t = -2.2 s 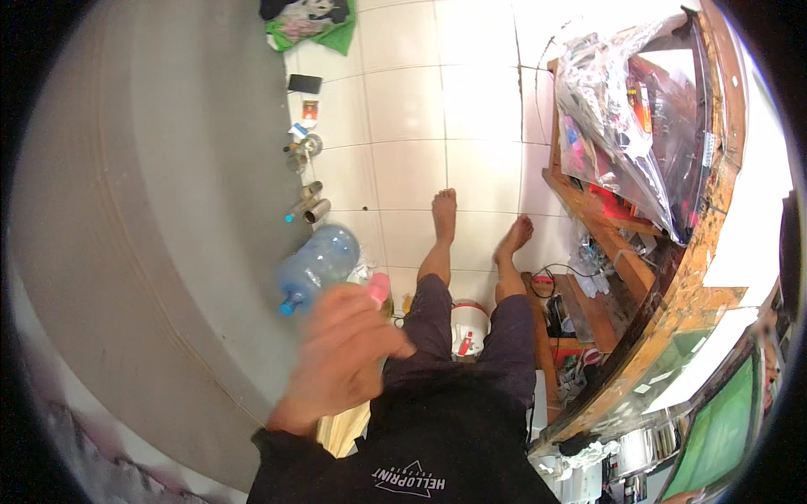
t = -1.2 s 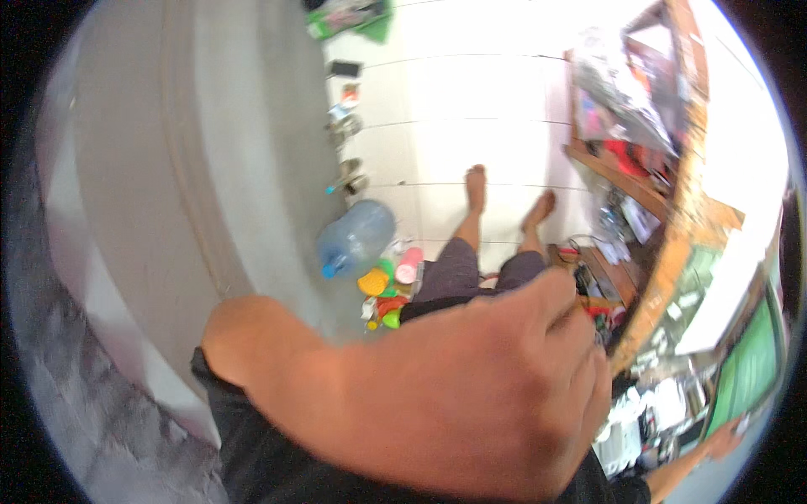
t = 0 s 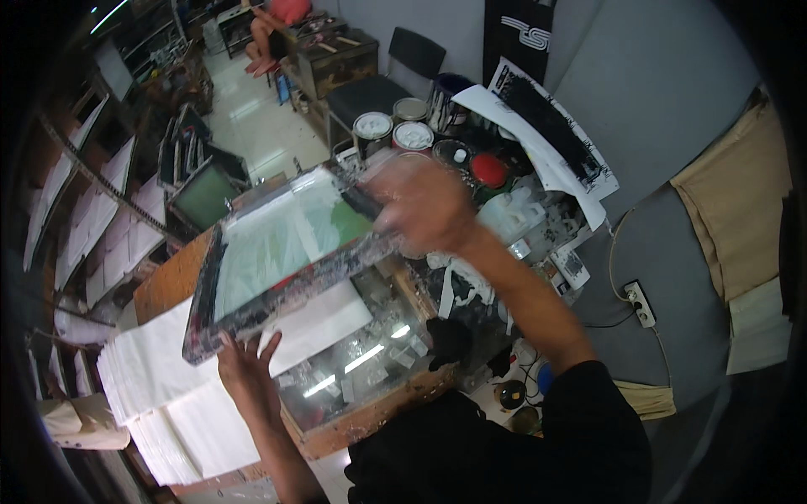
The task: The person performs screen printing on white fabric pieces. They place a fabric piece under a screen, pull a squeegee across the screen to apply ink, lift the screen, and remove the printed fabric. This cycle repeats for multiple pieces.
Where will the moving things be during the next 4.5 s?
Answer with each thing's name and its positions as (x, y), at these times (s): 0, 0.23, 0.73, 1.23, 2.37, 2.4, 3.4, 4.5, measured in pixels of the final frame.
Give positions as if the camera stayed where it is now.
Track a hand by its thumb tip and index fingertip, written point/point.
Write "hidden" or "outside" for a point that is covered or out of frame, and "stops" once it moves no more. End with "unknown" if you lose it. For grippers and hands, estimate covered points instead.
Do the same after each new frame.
green mesh printing screen: (290, 249) (300, 241) (290, 243) (273, 252) (290, 265) (295, 267) (318, 281) (319, 282)
white paper sheet: (527, 149) (528, 129) (532, 131) (650, 161) (324, 367) stops
wooden squeegee: (262, 194) (262, 194) (262, 194) (262, 194) (262, 194) (262, 194) (273, 210) (272, 228)
left hand: (213, 334)/(234, 313) (220, 332)/(238, 316) (206, 325)/(236, 320) (206, 309)/(235, 306) (235, 359)/(264, 368) (247, 365)/(271, 369) (324, 386)/(330, 385) (321, 388)/(328, 387)
right hand: (385, 223)/(382, 181) (515, 125)/(527, 103) (541, 111)/(545, 110) (721, 199)/(719, 180) (380, 310)/(380, 304) (390, 327)/(387, 322) (289, 207)/(277, 188) (290, 225)/(275, 222)

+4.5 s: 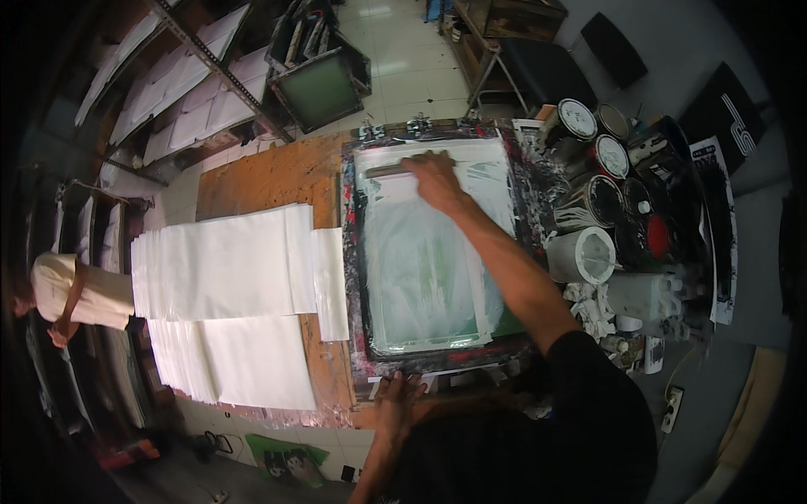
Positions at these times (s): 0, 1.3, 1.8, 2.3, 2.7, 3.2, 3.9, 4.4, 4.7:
wooden squeegee: (406, 169) (433, 190) (438, 345) (423, 201) (434, 331) (434, 338) (415, 182) (418, 141) (418, 171)
left hand: (398, 373)/(402, 369) (393, 366)/(400, 361) (397, 355)/(406, 348) (396, 360)/(405, 357) (397, 357)/(406, 353) (397, 360)/(405, 354) (396, 365)/(401, 362) (398, 374)/(394, 369) (385, 370)/(384, 368)
right hand: (426, 173)/(409, 162) (444, 198)/(431, 185) (453, 350)/(436, 335) (431, 210)/(417, 201) (447, 334)/(431, 320) (445, 348)/(431, 332) (427, 188)/(416, 171) (429, 133)/(417, 109) (635, 170)/(651, 147)

